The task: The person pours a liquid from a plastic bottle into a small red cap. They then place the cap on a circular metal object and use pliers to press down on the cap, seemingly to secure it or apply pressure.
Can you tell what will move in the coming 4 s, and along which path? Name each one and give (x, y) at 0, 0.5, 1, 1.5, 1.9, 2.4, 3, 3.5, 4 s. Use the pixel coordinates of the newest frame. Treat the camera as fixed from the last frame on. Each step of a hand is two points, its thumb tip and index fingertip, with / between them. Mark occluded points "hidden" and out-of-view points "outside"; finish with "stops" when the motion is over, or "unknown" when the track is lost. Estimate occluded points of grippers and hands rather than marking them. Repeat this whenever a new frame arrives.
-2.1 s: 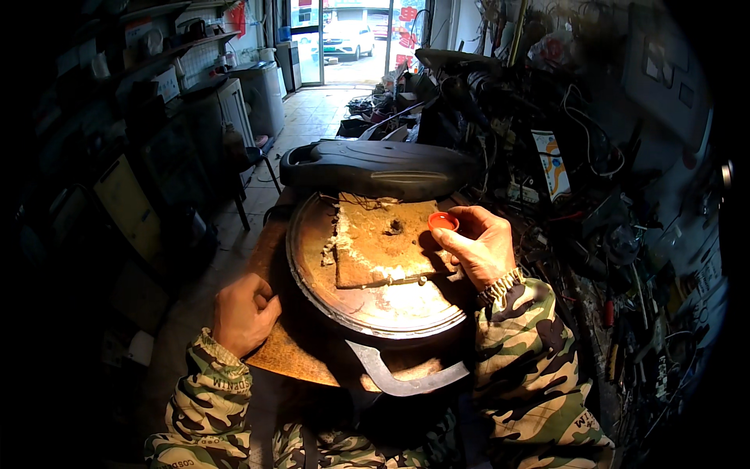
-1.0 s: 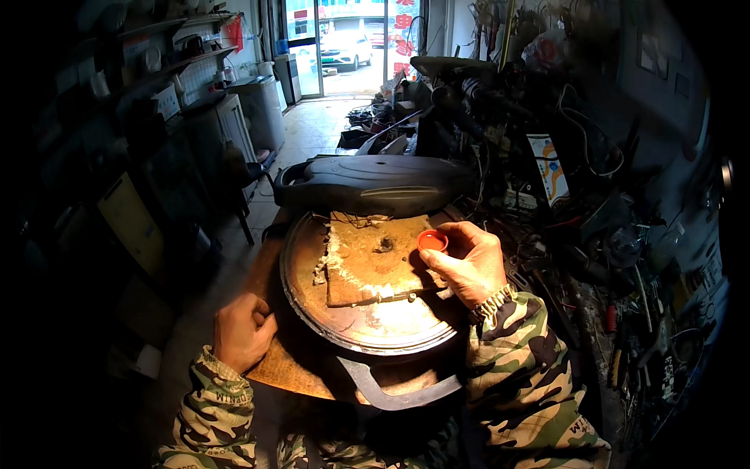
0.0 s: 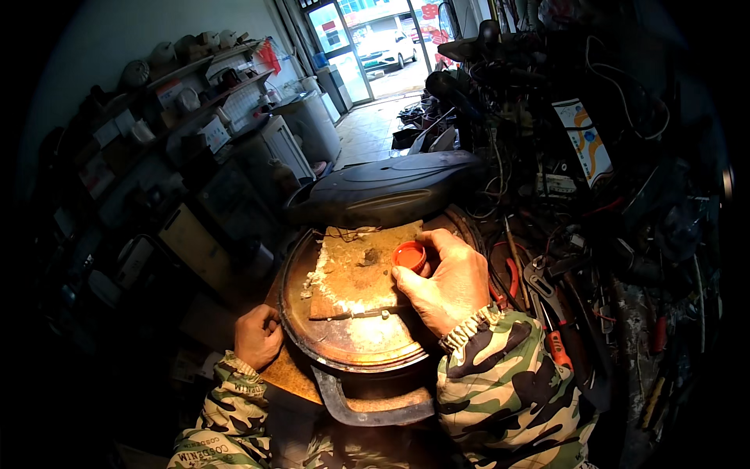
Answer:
small red cap: (409, 256) (410, 255) (409, 256) (408, 256) (404, 260) (412, 254) (425, 250) (429, 248) (506, 255)
left hand: (277, 323)/(274, 317) (277, 324)/(274, 317) (276, 324)/(274, 318) (277, 324)/(273, 318) (276, 324)/(273, 319) (286, 325)/(280, 318) (294, 333)/(281, 325) (296, 332)/(284, 325) (292, 320)/(282, 319)
right hand: (402, 266)/(422, 238) (403, 266)/(423, 237) (402, 267)/(422, 238) (402, 266)/(422, 238) (400, 268)/(420, 238) (409, 267)/(425, 241) (428, 264)/(442, 237) (433, 261)/(447, 233) (501, 266)/(518, 238)

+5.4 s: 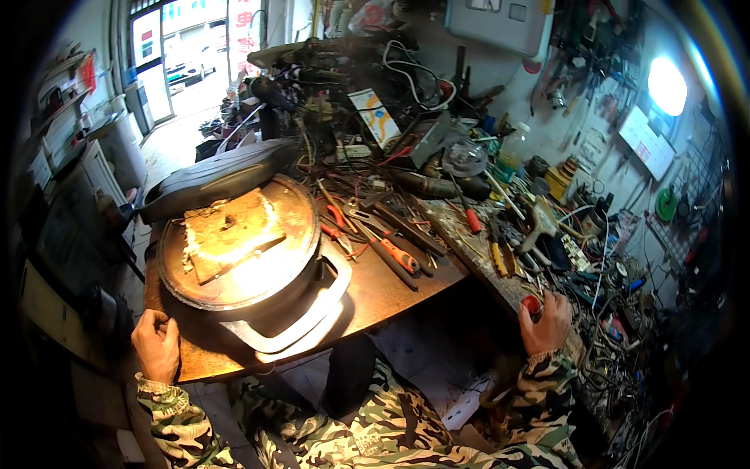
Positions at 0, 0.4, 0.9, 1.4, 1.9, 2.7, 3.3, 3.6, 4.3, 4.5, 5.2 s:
tongue-and-groove pliers: (382, 243) (382, 243) (382, 243) (382, 243) (397, 233) (342, 137) (240, 279) (242, 284) (244, 287) (247, 290) (243, 278)
left hand: (171, 318)/(164, 322) (173, 326)/(167, 326) (186, 347)/(179, 344) (196, 351)/(188, 347) (197, 359)/(190, 354) (202, 246)/(210, 222) (229, 288)/(239, 300) (230, 291)/(235, 303) (234, 300)/(242, 306) stops
right hand: (527, 309)/(547, 294) (410, 280)/(430, 250) (408, 268)/(415, 248) (413, 257)/(416, 245) (396, 255)/(407, 257) (322, 213)/(323, 187) (214, 338)/(212, 345) (222, 334)/(215, 347) (229, 332)/(220, 338) (232, 339)/(223, 345) (238, 331)/(208, 335)

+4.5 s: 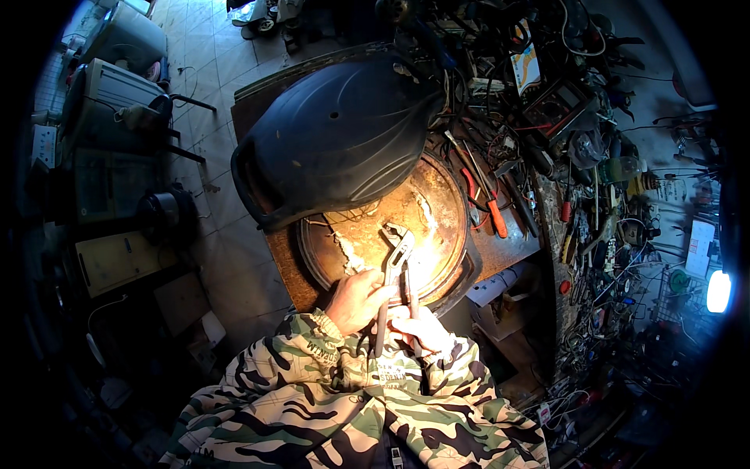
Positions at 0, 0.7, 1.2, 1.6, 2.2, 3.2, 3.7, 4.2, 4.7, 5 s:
tongue-and-groove pliers: (398, 279) (398, 276) (396, 277) (400, 276) (404, 275) (404, 275) (407, 274) stops
left hand: (391, 290)/(392, 284) (391, 292)/(393, 288) (366, 281)/(361, 276) (323, 237)/(288, 231) (364, 270)/(342, 240) (323, 243)/(292, 243) stops
right hand: (394, 322)/(379, 317) (411, 332)/(376, 323) (402, 335)/(378, 329) (404, 330)/(384, 330) (414, 326)/(396, 330) (414, 329)/(395, 329) (418, 331)/(402, 330) (418, 329)/(401, 331) (429, 324)/(410, 328) (426, 327)/(407, 330)

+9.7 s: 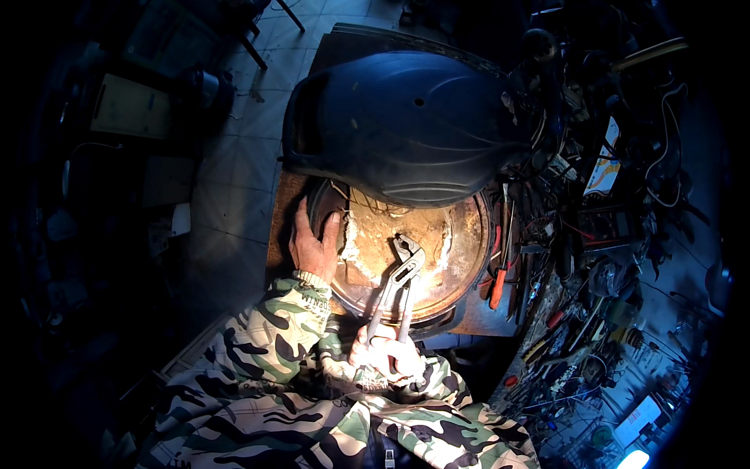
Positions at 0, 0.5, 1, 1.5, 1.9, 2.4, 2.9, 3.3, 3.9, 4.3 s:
tongue-and-groove pliers: (398, 288) (395, 286) (470, 314) (471, 299) (475, 313) stops
left hand: (336, 215)/(303, 197) (333, 215)/(304, 196) (329, 209)/(304, 189) (322, 213)/(301, 191) (305, 242)/(302, 231) (318, 286)/(311, 265) (363, 316)/(362, 286) (391, 304)/(393, 274) (395, 306)/(397, 278) (397, 305)/(400, 280)
right hand: (381, 345)/(363, 340) (378, 346)/(357, 336) (441, 350)/(440, 331) (457, 318)/(484, 307) (433, 310)/(431, 309) (429, 306)/(422, 311) (435, 312)/(426, 311) stops

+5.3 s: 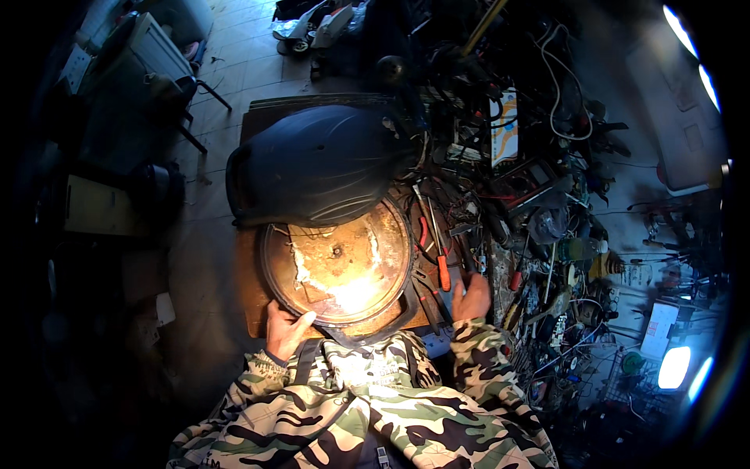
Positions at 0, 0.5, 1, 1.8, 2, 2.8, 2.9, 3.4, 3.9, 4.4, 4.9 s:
small hammer: (466, 258) (468, 252) (377, 282) (367, 277) (375, 282) (362, 280) (376, 282) (364, 281) (400, 304) (391, 282) (371, 270)
left hand: (310, 313)/(288, 301) (327, 310)/(323, 305) (329, 309)/(327, 306) stops
right hand: (453, 283)/(465, 278) (468, 271)/(470, 271) (377, 305)/(382, 299) (374, 299)/(384, 301) (373, 301)/(388, 304) (372, 302)/(380, 300) (373, 302)/(381, 297) (374, 302)/(381, 297) (378, 302)/(387, 303) (380, 305)/(390, 298) (380, 298)/(387, 296)

